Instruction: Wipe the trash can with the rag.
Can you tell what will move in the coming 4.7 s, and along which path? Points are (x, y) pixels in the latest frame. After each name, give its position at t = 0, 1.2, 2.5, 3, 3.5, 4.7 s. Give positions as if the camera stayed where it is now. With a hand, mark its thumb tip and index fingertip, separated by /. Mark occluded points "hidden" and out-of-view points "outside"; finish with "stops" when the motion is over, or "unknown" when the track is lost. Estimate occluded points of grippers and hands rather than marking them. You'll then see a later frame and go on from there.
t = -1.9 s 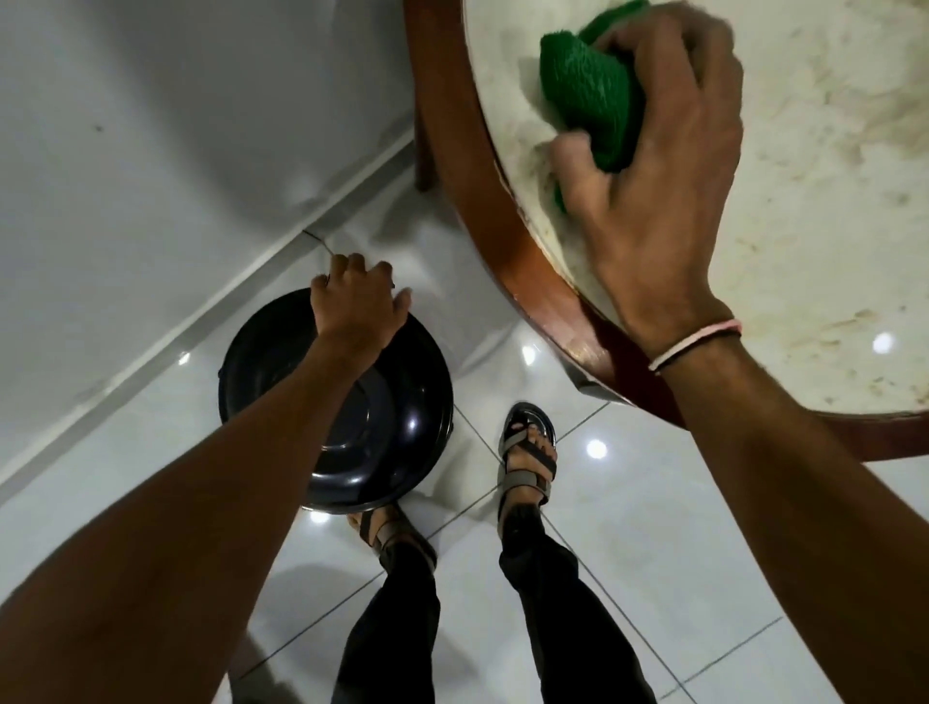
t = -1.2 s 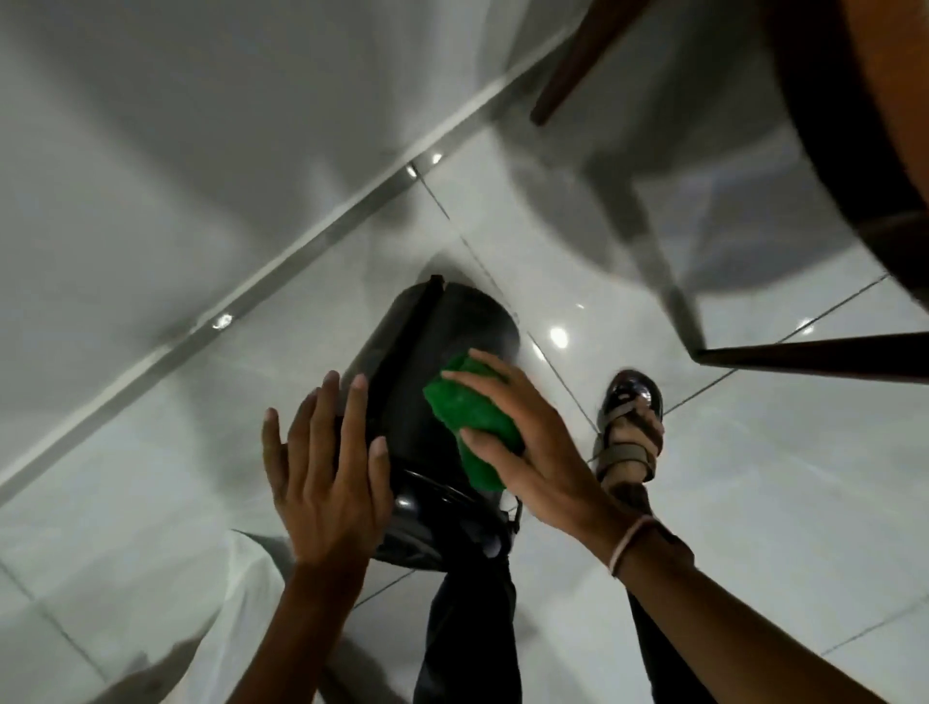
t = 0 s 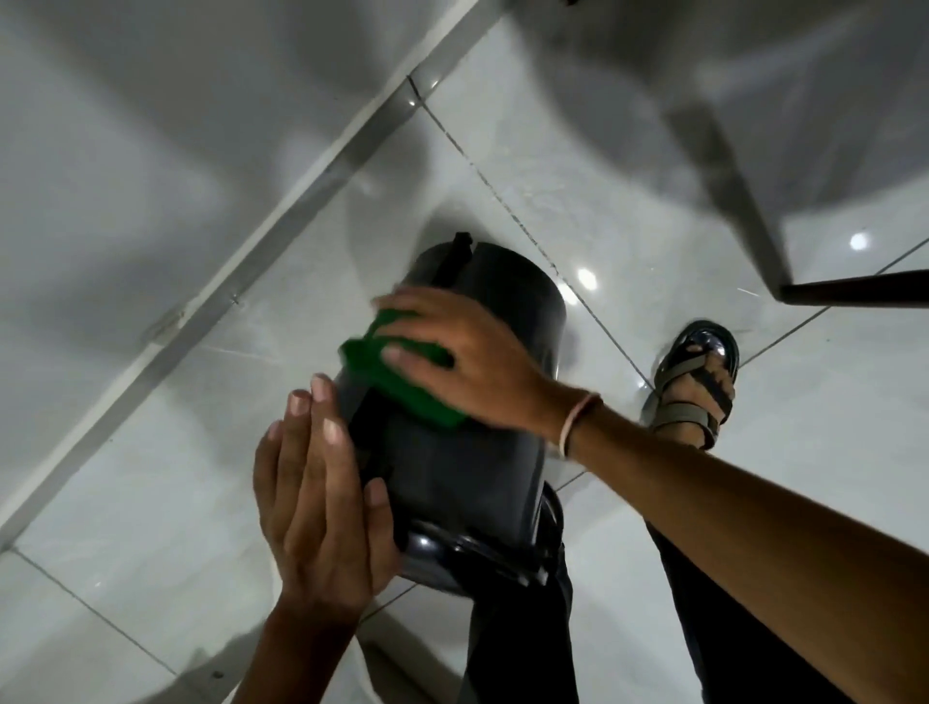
green rag: (402, 366) (507, 266) hidden (522, 373) (453, 457) (436, 483)
black lidded trash can: (453, 414) (416, 368) hidden hidden (412, 440) (433, 495)
left hand: (363, 479)/(324, 414) (244, 290)/(260, 218) unknown
right hand: (386, 352)/(377, 332) (507, 252)/(506, 226) unknown

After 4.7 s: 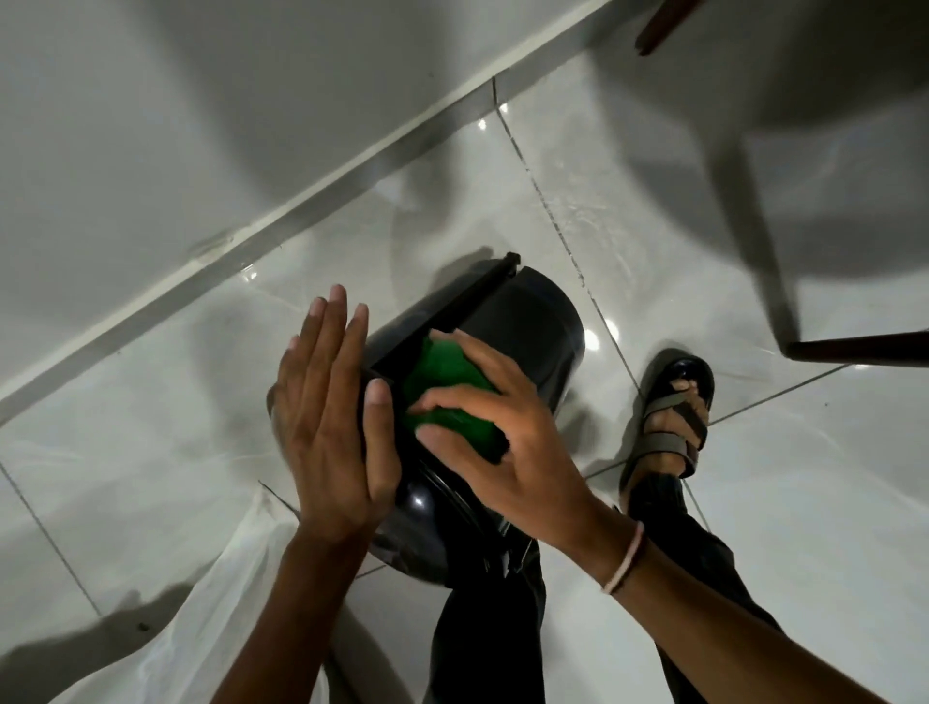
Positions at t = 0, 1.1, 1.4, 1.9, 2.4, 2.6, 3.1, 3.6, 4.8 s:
green rag: (450, 399) (584, 365) (477, 436) (495, 443) (489, 450) (492, 447) (500, 455) (509, 389) (616, 402)
black lidded trash can: (443, 414) (473, 439) (467, 441) (466, 465) (474, 477) (474, 479) (474, 498) (473, 514) (474, 492)
left hand: (369, 370)/(348, 308) (543, 528)/(546, 433) (378, 453)/(312, 404) (399, 474)/(358, 411) (395, 490)/(355, 425) (378, 476)/(342, 423) (381, 488)/(358, 433) (400, 533)/(366, 473) (478, 497)/(486, 475)
right hand: (422, 425)/(419, 403) (570, 338)/(564, 318) (455, 430)/(444, 400) (469, 459)/(454, 402) (463, 494)/(438, 425) (483, 470)/(464, 413) (475, 476)/(467, 425) (477, 373)/(488, 367) (601, 380)/(603, 366)

